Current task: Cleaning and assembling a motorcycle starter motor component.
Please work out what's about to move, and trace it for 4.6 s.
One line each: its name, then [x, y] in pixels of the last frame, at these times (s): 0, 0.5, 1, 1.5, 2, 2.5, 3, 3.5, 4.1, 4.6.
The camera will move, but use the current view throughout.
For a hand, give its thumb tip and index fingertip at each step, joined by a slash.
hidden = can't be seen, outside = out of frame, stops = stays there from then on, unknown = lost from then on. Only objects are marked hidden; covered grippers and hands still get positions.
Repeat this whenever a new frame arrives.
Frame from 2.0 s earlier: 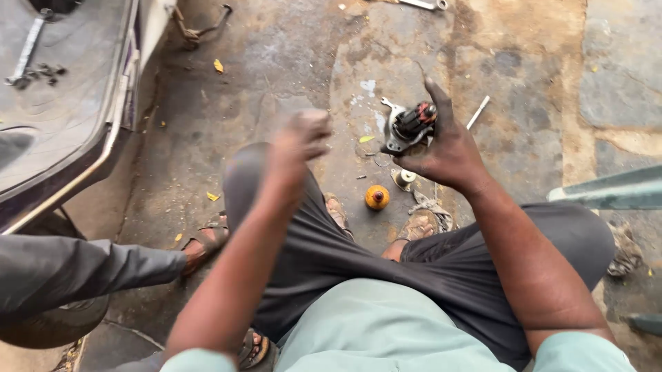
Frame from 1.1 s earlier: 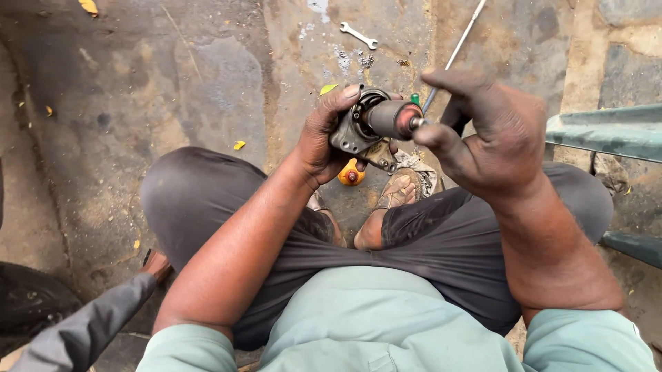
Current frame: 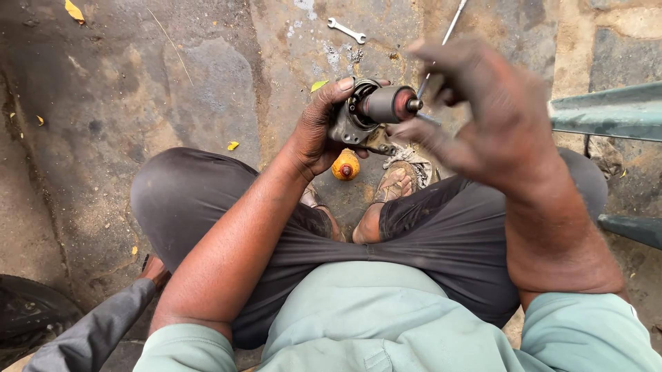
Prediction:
starter motor armature with metal mounting base: [370, 114] [357, 108] [359, 110] [359, 111] [363, 114] [360, 114] [357, 105] [364, 111] [367, 107] [359, 105]
left hand: [343, 82]/[384, 85] [330, 73]/[364, 85] [333, 74]/[363, 90] [329, 76]/[361, 80] [338, 77]/[367, 82] [338, 78]/[362, 85] [330, 71]/[363, 77] [338, 74]/[368, 78] [345, 75]/[373, 79] [335, 72]/[366, 73]
right hand: [402, 129]/[409, 67] [379, 122]/[374, 77] [378, 127]/[381, 83] [386, 115]/[374, 111] [400, 114]/[405, 62] [383, 122]/[387, 78] [388, 126]/[407, 50] [409, 94]/[417, 45] [407, 98]/[414, 44] [399, 101]/[417, 41]

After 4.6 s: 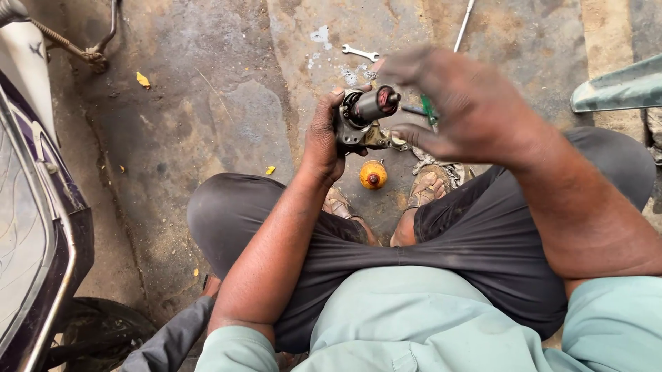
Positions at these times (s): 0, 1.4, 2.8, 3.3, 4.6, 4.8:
right hand: [389, 107]/[394, 51] [381, 116]/[393, 93] [403, 119]/[396, 110] [389, 116]/[389, 89] [389, 112]/[389, 112] [388, 105]/[384, 84]

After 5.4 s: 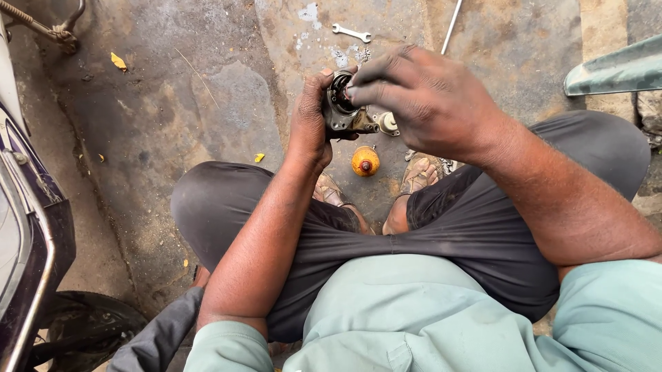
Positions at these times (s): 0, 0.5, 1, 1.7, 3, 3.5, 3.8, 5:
starter motor armature with metal mounting base: [345, 106] [354, 104] [351, 112] [350, 105] [292, 82] [293, 82] [307, 86] [317, 116]
thin black rubber O-ring: hidden hidden hidden hidden hidden hidden [366, 31] [305, 118]
left hand: [320, 72]/[350, 69] [325, 75]/[354, 71] [332, 79]/[354, 81] [322, 76]/[351, 73] [240, 64]/[276, 55] [249, 59]/[297, 47] [267, 62]/[309, 65] [282, 84]/[329, 87]
right hand: [380, 108]/[359, 87] [386, 90]/[395, 29] [373, 117]/[354, 76] [370, 114]/[376, 56] [358, 96]/[365, 90] [354, 62]/[352, 66] [378, 25]/[382, 15] [322, 141]/[319, 129]

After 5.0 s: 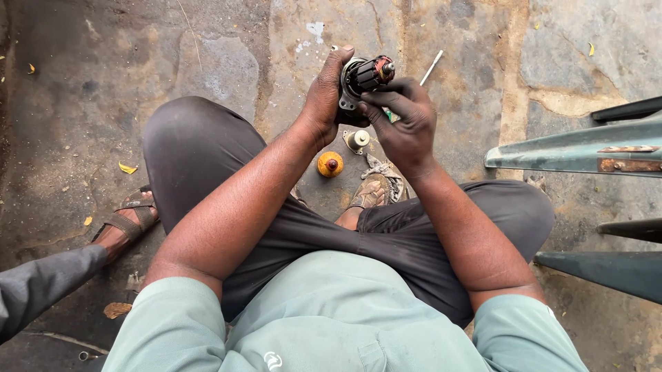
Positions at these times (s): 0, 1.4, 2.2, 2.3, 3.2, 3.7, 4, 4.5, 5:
starter motor armature with metal mounting base: [361, 87] [370, 89] [371, 90] [370, 90] [386, 103] [390, 108] [392, 106] [397, 123] [400, 135]
thin black rubber O-ring: [357, 81] [367, 82] [366, 84] [367, 84] [381, 93] [385, 97] [387, 96] hidden hidden
left hand: [343, 48]/[371, 72] [354, 60]/[376, 72] [354, 60]/[378, 73] [352, 62]/[380, 71] [374, 72]/[397, 71] [377, 82]/[400, 79] [377, 77]/[403, 77] [386, 93]/[410, 89] [391, 109]/[410, 97]
right hand: [361, 108]/[366, 95] [371, 105]/[390, 67] [382, 104]/[395, 64] [391, 96]/[398, 63] [406, 98]/[407, 77] [410, 104]/[407, 80] [410, 103]/[407, 78] [424, 89]/[423, 73] [410, 102]/[412, 79]

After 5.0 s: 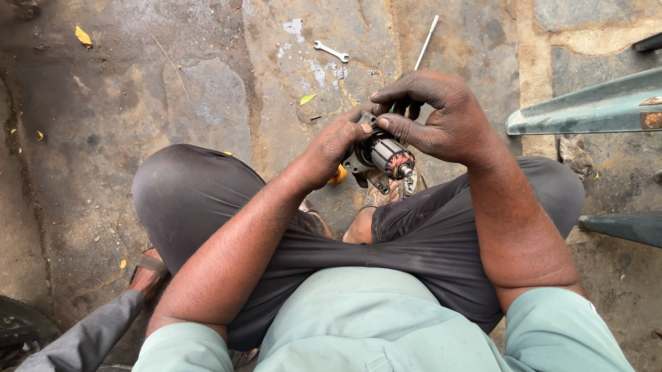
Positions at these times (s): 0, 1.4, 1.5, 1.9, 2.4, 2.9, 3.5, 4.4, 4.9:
starter motor armature with metal mounting base: [379, 155] [327, 96] [327, 91] [342, 107] [360, 120] [358, 126] [365, 131] [355, 120] [338, 117]
cylindrical metal motor housing: hidden hidden [375, 84] [489, 31] [412, 67] [389, 85] [386, 90] [385, 93] [366, 94]
left hand: [366, 129]/[388, 106] [296, 66]/[321, 52] [297, 63]/[322, 49] [323, 72]/[357, 74] [352, 86]/[368, 89] [349, 88]/[365, 87] [349, 86]/[371, 78] [329, 80]/[362, 75] [312, 76]/[356, 67]
right hand: [381, 123]/[378, 97] [360, 114]/[374, 106] [382, 76]/[382, 75] [558, 10]/outside [423, 85]/[417, 30] [374, 114]/[380, 56] [380, 120]/[383, 65] [379, 122]/[390, 64] [338, 136]/[353, 58]

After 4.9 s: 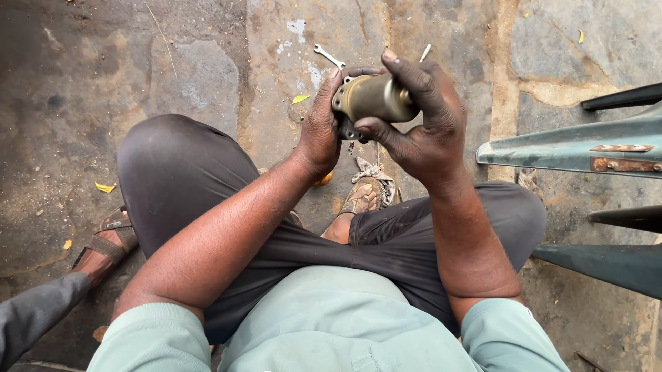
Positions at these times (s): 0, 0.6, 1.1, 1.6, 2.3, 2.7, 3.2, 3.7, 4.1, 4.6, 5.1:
starter motor armature with metal mounting base: [348, 117] [347, 121] [351, 124] [350, 125] [352, 120] [364, 129] [363, 99] [290, 74] [324, 73] [334, 76] [334, 81]
cylindrical metal motor housing: [379, 99] [374, 99] [373, 95] [370, 96] [393, 125] [353, 101] [310, 79] [215, 51] [274, 51] [290, 54] [297, 57]
left hand: [331, 72]/[372, 72] [325, 72]/[358, 76] [330, 69]/[368, 85] [329, 68]/[366, 81] [357, 93]/[375, 75] [330, 75]/[368, 73] [282, 68]/[311, 58] [206, 51]/[240, 24] [254, 39]/[291, 32] [260, 32]/[295, 26] [266, 31]/[295, 35]
right hand: [355, 134]/[387, 61] [356, 131]/[379, 60] [358, 127]/[382, 58] [363, 123]/[379, 64] [365, 147]/[400, 57] [406, 135]/[442, 71] [552, 198]/[501, 194] [341, 109]/[342, 104] [304, 131]/[308, 137] [310, 115]/[317, 103] [331, 138]/[331, 134]

